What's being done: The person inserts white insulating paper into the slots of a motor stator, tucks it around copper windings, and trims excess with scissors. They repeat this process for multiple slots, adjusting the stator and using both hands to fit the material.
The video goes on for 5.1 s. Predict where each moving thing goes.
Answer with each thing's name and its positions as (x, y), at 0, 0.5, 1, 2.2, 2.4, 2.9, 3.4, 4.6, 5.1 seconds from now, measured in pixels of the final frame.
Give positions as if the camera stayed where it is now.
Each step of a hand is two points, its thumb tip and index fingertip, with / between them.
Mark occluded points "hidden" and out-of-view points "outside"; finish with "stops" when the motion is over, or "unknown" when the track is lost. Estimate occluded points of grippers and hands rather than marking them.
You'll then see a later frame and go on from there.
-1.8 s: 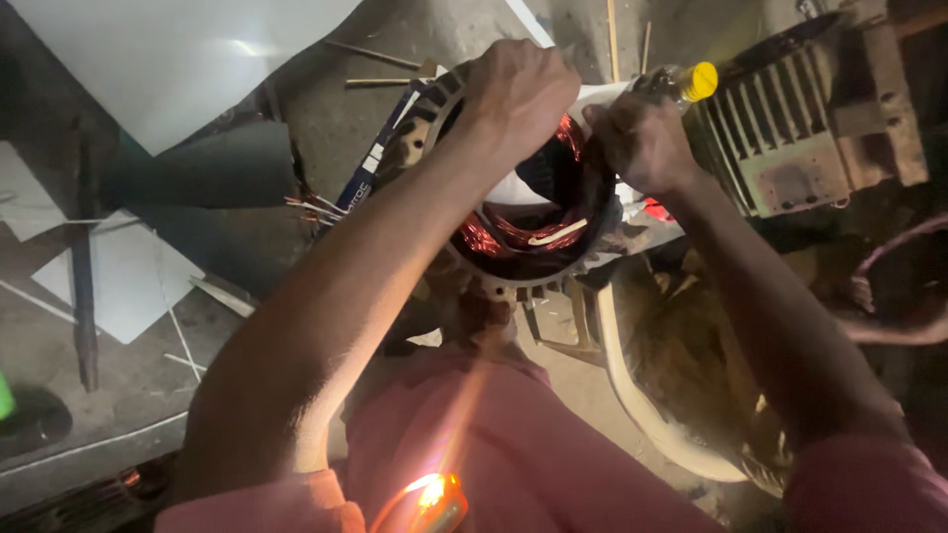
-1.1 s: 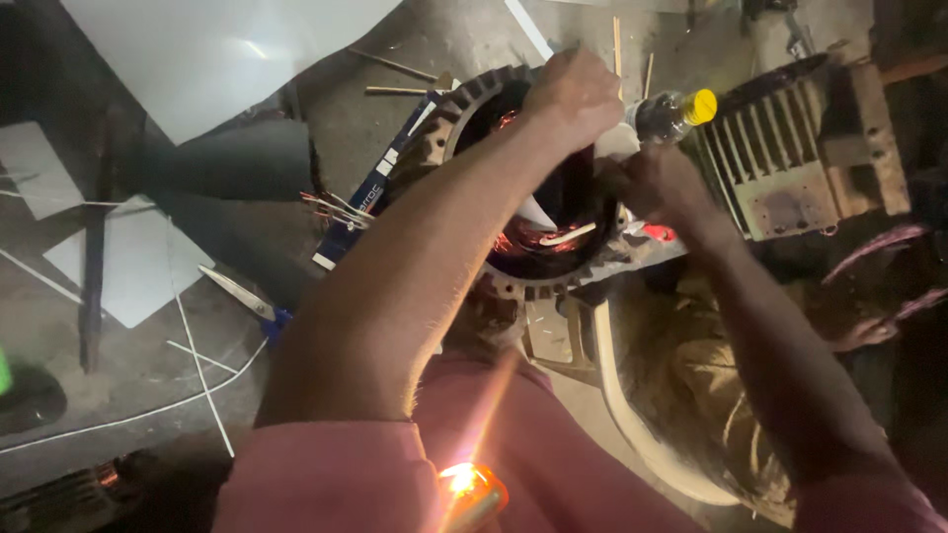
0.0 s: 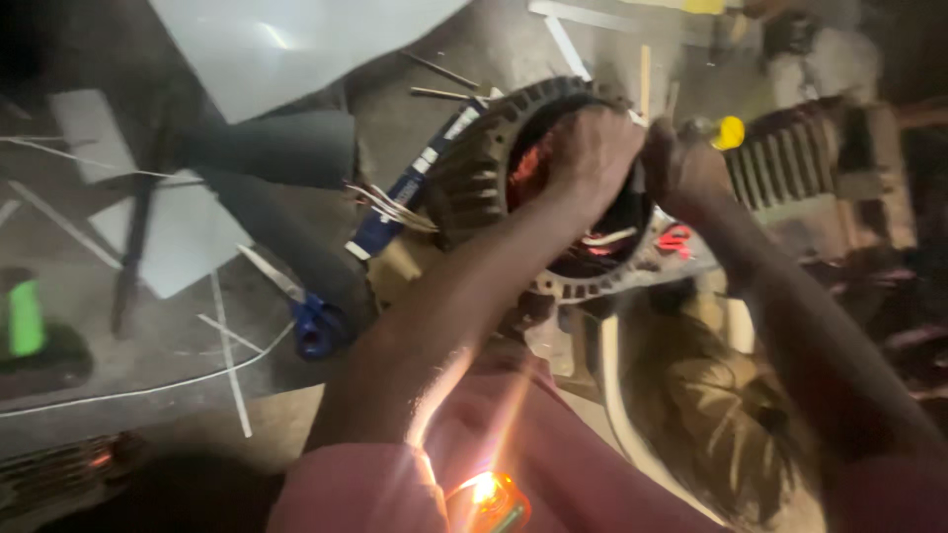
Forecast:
white insulating paper strip: (638, 121) (625, 122) (602, 113) (609, 120) (610, 121) (612, 138) hidden hidden hidden
dark grey insulating sheet: (270, 148) (270, 148) (270, 148) (270, 148) (270, 148) (270, 148) (270, 148) (83, 230) (115, 275)
blue-handled scissors: (301, 303) (301, 303) (301, 303) (301, 303) (301, 303) (301, 303) (301, 303) (293, 324) (332, 332)
left hand: (602, 142)/(604, 146) (558, 136)/(556, 147) (523, 125)/(518, 123) (588, 145)/(587, 143) (555, 140)/(553, 151) (578, 102)/(561, 90) (223, 393)/(224, 393) (223, 327)/(223, 323) (140, 268)/(131, 225)
right hand: (634, 134)/(649, 118) (599, 137)/(603, 98) (562, 128)/(575, 101) (635, 132)/(642, 129) (624, 151)/(627, 131) (633, 120)/(640, 106) (509, 350)/(501, 346) (295, 338)/(290, 300) (335, 351)/(338, 304)

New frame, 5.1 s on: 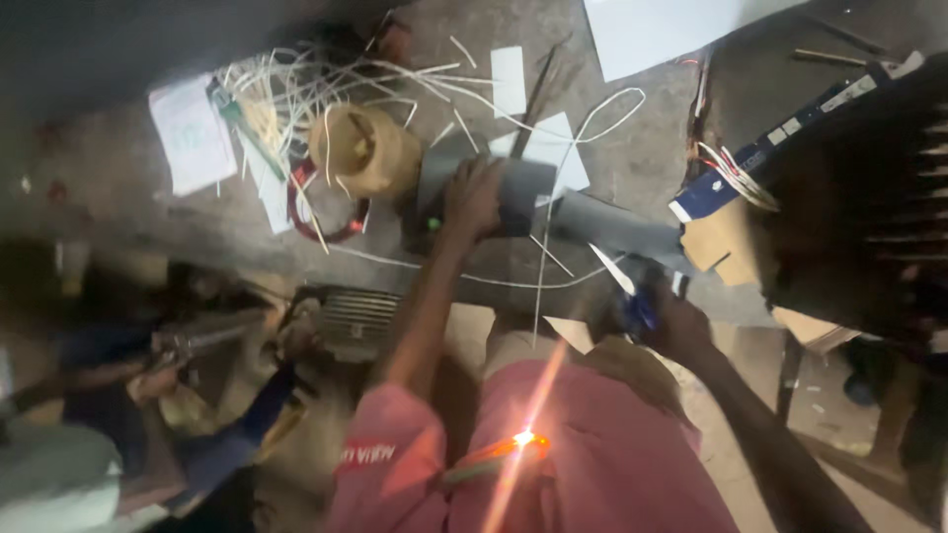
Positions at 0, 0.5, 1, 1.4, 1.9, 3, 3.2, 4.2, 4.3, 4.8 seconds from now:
dark grey insulating sheet: (489, 195) (560, 105) (605, 126) (614, 137) (608, 204) (581, 253) (570, 214) outside outside outside
blue-handled scissors: (628, 293) (604, 384) (585, 302) (597, 301) (600, 295) (613, 268) (602, 243) (602, 202) stops
left hand: (495, 197)/(501, 162) (527, 143)/(534, 119) (577, 171)/(582, 142) (581, 177)/(590, 147) (583, 224)/(590, 206) (577, 277)/(588, 267) (564, 244)/(570, 226) outside outside outside
right hand: (624, 312)/(639, 269) (582, 415)/(596, 369) (547, 342)/(581, 279) (559, 329)/(591, 283) (556, 322)/(597, 291) (582, 271)/(608, 243) (583, 255)/(610, 210) outside outside outside

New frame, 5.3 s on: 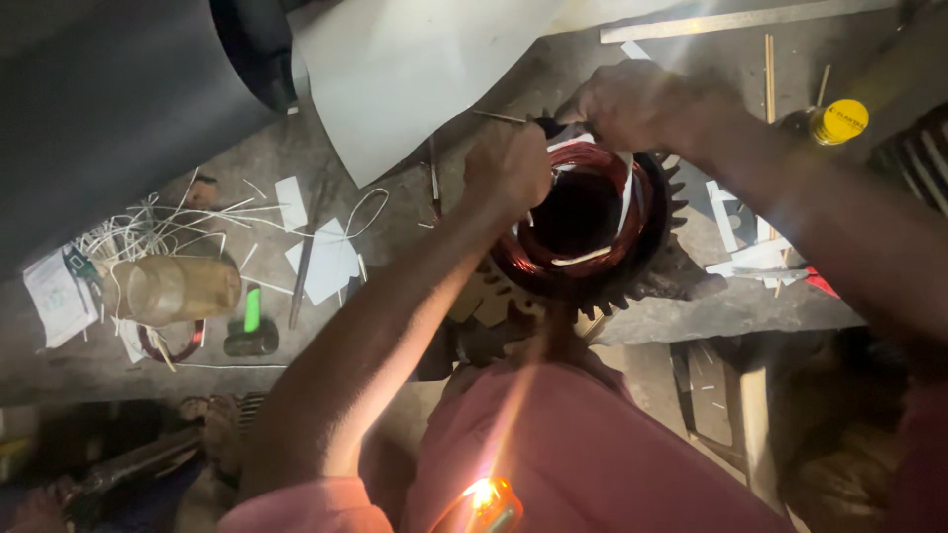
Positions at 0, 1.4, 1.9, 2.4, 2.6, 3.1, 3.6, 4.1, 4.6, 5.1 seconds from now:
dark grey insulating sheet: (560, 129) (652, 141) (666, 160) (681, 180) (668, 148) (629, 110) (597, 122) (568, 133) (583, 134) (598, 135)
left hand: (530, 167)/(528, 162) (597, 123)/(605, 125) unknown
right hand: (602, 125)/(561, 117) (669, 205)/(694, 170) (691, 228)/(715, 206) (688, 199)/(710, 191) (654, 145)/(677, 134) (625, 154)/(609, 137) (572, 155)/(577, 140) (593, 163)/(619, 149) (679, 204)/(693, 199) (697, 192)/(704, 185)

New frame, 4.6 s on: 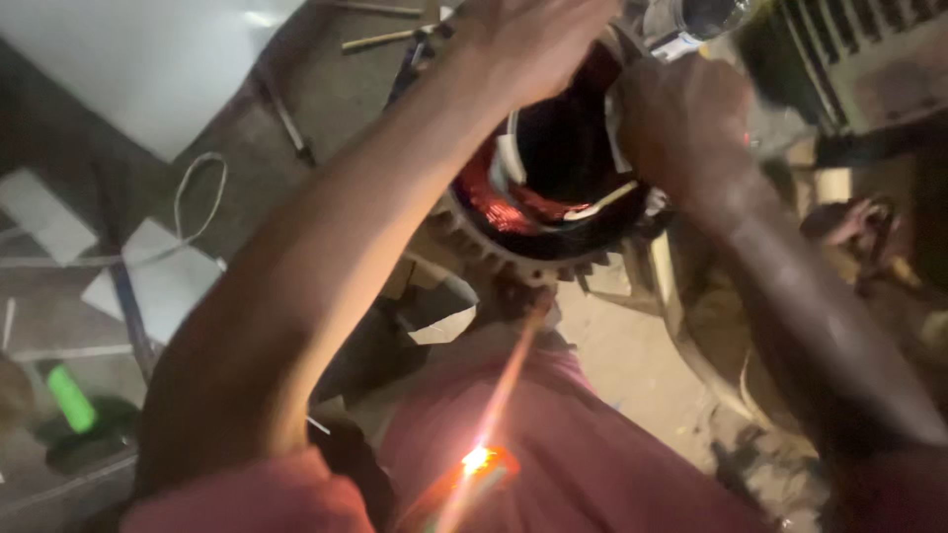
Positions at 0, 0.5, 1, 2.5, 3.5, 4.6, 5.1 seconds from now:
white insulating paper strip: (498, 48) (521, 43) (545, 39) (497, 83) (510, 44) (625, 91) (584, 62)
dark grey insulating sheet: (507, 21) (528, 21) (549, 20) (473, 54) (502, 24) hidden hidden
left hand: (582, 30)/(580, 35) (605, 2)/(602, 5) (489, 87)/(492, 91) (482, 110)/(474, 87) (465, 91)/(472, 82) (594, 55)/(622, 40) outside
right hand: (637, 99)/(642, 90) (645, 80)/(649, 69) (582, 55)/(555, 27) (507, 72)/(475, 47) (554, 36)/(536, 13) (645, 142)/(665, 146) (640, 74)/(647, 61)

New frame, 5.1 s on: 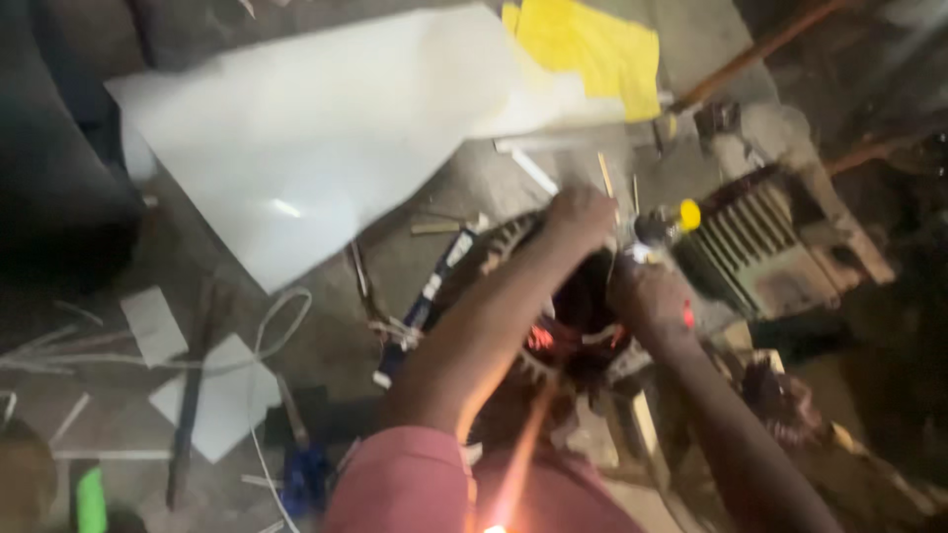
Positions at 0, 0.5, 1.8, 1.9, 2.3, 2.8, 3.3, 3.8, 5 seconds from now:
white insulating paper strip: (581, 255) (555, 234) (507, 241) (530, 231) (564, 240) (593, 245) (601, 247) (609, 249) hidden
dark grey insulating sheet: hidden (519, 224) (485, 233) (501, 226) (534, 231) hidden hidden hidden hidden
left hand: (599, 221)/(603, 212) (514, 256)/(513, 259) (494, 255)/(490, 256) (496, 259)/(496, 254) (515, 254)/(512, 254) (542, 233)/(546, 234) (600, 243)/(601, 239) (572, 247)/(582, 252) (584, 238)/(568, 237)
right hand: (612, 266)/(616, 259) (544, 236)/(533, 226) (522, 236)/(511, 226) (570, 224)/(566, 216) (613, 313)/(612, 307) (612, 267)/(614, 268) (635, 299)/(643, 302) (631, 282)/(638, 289) (611, 271)/(610, 269)

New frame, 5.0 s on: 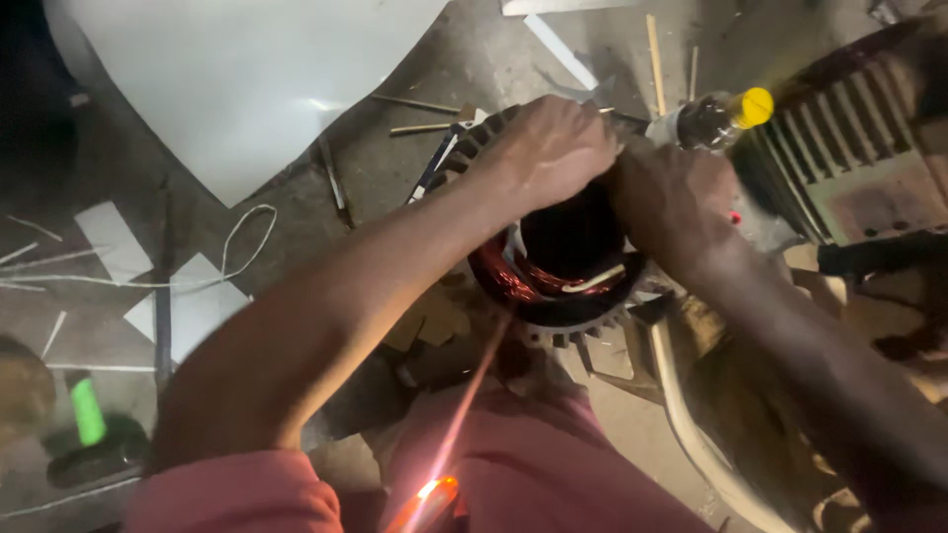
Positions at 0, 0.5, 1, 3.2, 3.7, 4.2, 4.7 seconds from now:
white insulating paper strip: hidden (618, 147) hidden (796, 84) (584, 194) (587, 183) hidden
left hand: (601, 138)/(581, 135) (581, 134)/(576, 114) (475, 184)/(470, 197) (519, 113)/(511, 113) (458, 254)/(423, 231) (449, 237)/(424, 224) (442, 214)/(415, 167)
right hand: (634, 183)/(634, 180) (630, 171)/(636, 149) (546, 137)/(553, 118) (787, 201)/(779, 207) (615, 250)/(615, 252) (627, 251)/(647, 237) (713, 266)/(710, 244)

